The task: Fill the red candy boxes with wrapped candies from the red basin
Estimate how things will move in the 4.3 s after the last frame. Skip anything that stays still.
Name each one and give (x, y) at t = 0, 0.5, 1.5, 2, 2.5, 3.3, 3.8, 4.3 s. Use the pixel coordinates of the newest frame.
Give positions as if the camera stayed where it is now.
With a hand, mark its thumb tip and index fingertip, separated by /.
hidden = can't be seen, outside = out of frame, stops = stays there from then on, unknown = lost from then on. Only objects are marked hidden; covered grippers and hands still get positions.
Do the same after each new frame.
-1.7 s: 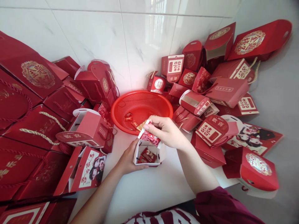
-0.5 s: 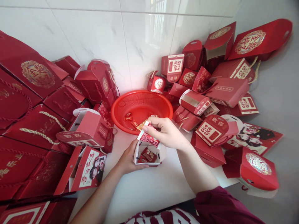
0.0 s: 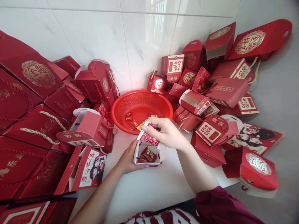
red and white patterned candy packet: (149, 136) (149, 136) (149, 136) (149, 136) (150, 157) stops
left hand: (148, 167)/(142, 137) (148, 167)/(142, 137) (149, 167)/(142, 137) (148, 167)/(142, 138) (149, 170)/(143, 139) (152, 172)/(144, 137) (151, 174)/(144, 138) (150, 174)/(144, 138)
right hand: (143, 128)/(153, 134) (142, 129)/(151, 134) (143, 130)/(138, 123) (144, 125)/(138, 125) (147, 135)/(145, 136) (150, 125)/(148, 128) (145, 130)/(149, 128) (150, 127)/(151, 124)

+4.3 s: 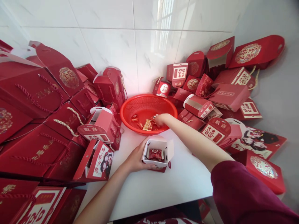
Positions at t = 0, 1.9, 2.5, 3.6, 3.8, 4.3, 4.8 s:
small red candy box with gold emblem: (156, 154) (156, 153) (157, 159) (158, 173) (157, 168) (149, 171) (153, 106)
left hand: (156, 170)/(150, 136) (157, 166)/(148, 134) (150, 176)/(140, 139) (149, 164)/(153, 153) (158, 179)/(156, 154) (143, 175)/(151, 157) (148, 150)/(150, 151)

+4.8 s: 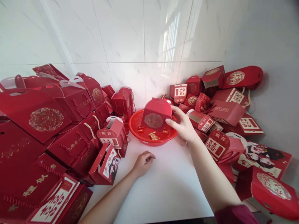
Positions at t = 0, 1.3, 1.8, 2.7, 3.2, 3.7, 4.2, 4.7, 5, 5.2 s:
small red candy box with gold emblem: (156, 115) (115, 110) (111, 109) (112, 112) (103, 120) (109, 116) stops
small red candy box with gold emblem and white flaps: (267, 194) (267, 194) (267, 194) (267, 194) (267, 194) (267, 194) (267, 194) (266, 184) (266, 184) (295, 193)
left hand: (153, 158)/(155, 158) (118, 137)/(104, 126) (119, 136)/(107, 126) (119, 137)/(109, 133) (117, 137)/(101, 126) (136, 144)/(122, 128) (162, 174)/(167, 161) stops
right hand: (166, 121)/(166, 108) (121, 110)/(121, 102) (121, 111)/(120, 104) (121, 115)/(120, 106) (111, 126)/(109, 110) (137, 125)/(136, 114) (235, 175)/(238, 169) (248, 188)/(281, 185) (295, 212)/(298, 201) outside

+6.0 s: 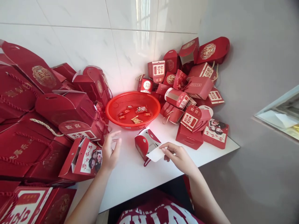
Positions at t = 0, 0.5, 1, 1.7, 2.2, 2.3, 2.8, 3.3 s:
small red candy box with gold emblem and white flaps: (148, 146) (143, 141) (140, 144) (143, 145) (142, 146) (143, 147) (145, 139) (145, 140)
left hand: (119, 139)/(119, 132) (145, 148)/(141, 147) (134, 144)/(129, 154) (133, 148)/(134, 145) (135, 146)/(140, 141) (136, 146)/(141, 139) (148, 157)/(135, 129) (147, 156)/(140, 134)
right hand: (163, 149)/(159, 150) (150, 142)/(153, 143) (147, 139)/(152, 142) (144, 136)/(139, 138) (147, 162)/(141, 133) (149, 164)/(143, 133) (149, 157)/(154, 124) unknown

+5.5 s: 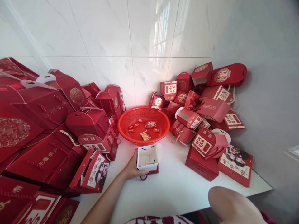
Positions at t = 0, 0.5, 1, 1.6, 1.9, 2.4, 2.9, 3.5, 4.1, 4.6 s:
small orange-red wrapped candy: (156, 130) hidden hidden (148, 120) (150, 123) (148, 127) (147, 131) (144, 133) (146, 135) (150, 131)
left hand: (149, 174)/(145, 151) (149, 177)/(146, 152) (148, 176)/(145, 151) (147, 176)/(145, 151) (148, 178)/(142, 146) (144, 137)/(143, 135) (147, 135)/(144, 143) (145, 135)/(143, 143) stops

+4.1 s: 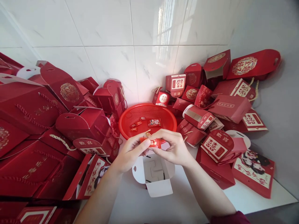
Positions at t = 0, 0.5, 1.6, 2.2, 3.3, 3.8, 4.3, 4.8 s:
small red candy box with gold emblem and white flaps: (155, 170) (155, 170) (159, 173) (159, 173) (160, 173) (160, 172) (152, 178) (161, 181)
small orange-red wrapped candy: (152, 142) (157, 137) (155, 179) stops
gold wrapped candy: (148, 137) (148, 137) (148, 137) (148, 137) hidden (145, 130) (148, 140) hidden
left hand: (151, 140)/(149, 149) (150, 139)/(147, 148) (143, 169)/(148, 152) (145, 167)/(153, 164) (145, 167)/(153, 164) (145, 166)/(153, 161) (139, 169)/(147, 162) (139, 194)/(145, 166)
right hand: (151, 147)/(149, 142) (157, 140)/(156, 139) (132, 130)/(131, 127) (138, 126)/(139, 125) unknown

